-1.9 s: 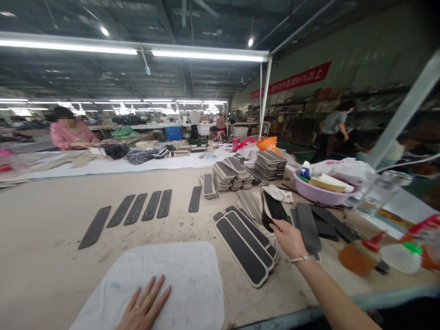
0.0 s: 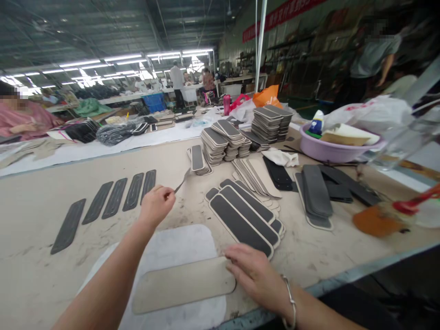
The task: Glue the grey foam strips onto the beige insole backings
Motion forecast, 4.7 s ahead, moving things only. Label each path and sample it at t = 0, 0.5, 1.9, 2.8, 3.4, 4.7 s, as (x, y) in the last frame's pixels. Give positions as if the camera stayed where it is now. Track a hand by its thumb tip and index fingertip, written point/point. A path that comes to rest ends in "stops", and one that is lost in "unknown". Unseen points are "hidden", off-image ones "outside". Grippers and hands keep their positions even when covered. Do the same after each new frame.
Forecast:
grey foam strip: (181, 182) hidden (181, 288) (187, 286) (186, 286) (186, 291)
right hand: (231, 268)/(220, 256) (226, 250)/(220, 242) (228, 269)/(227, 264) stops

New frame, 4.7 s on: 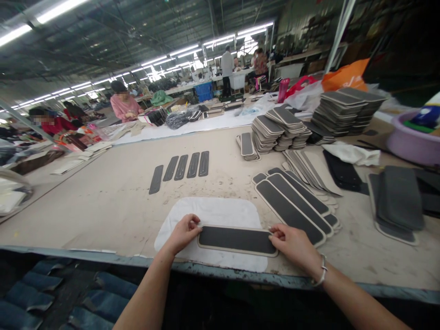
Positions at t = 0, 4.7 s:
grey foam strip: (236, 240) (294, 200)
left hand: (201, 229)/(201, 224) (205, 247)/(205, 231)
right hand: (273, 237)/(270, 233) (258, 264)/(261, 236)

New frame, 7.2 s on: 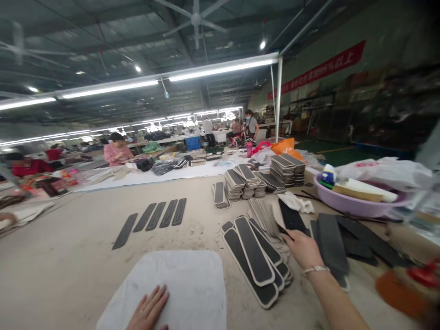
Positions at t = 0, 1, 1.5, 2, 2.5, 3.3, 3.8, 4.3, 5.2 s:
beige insole backing: (278, 217) (231, 270) (198, 306) stops
grey foam strip: (179, 212) (179, 212) (183, 211) (187, 287) (196, 304) stops
left hand: (161, 323)/(169, 294) (179, 225)/(179, 228) (183, 221)/(182, 223) (156, 288)/(154, 298) (162, 296)/(158, 305) (161, 297)/(163, 296) (162, 299)/(160, 300) stops

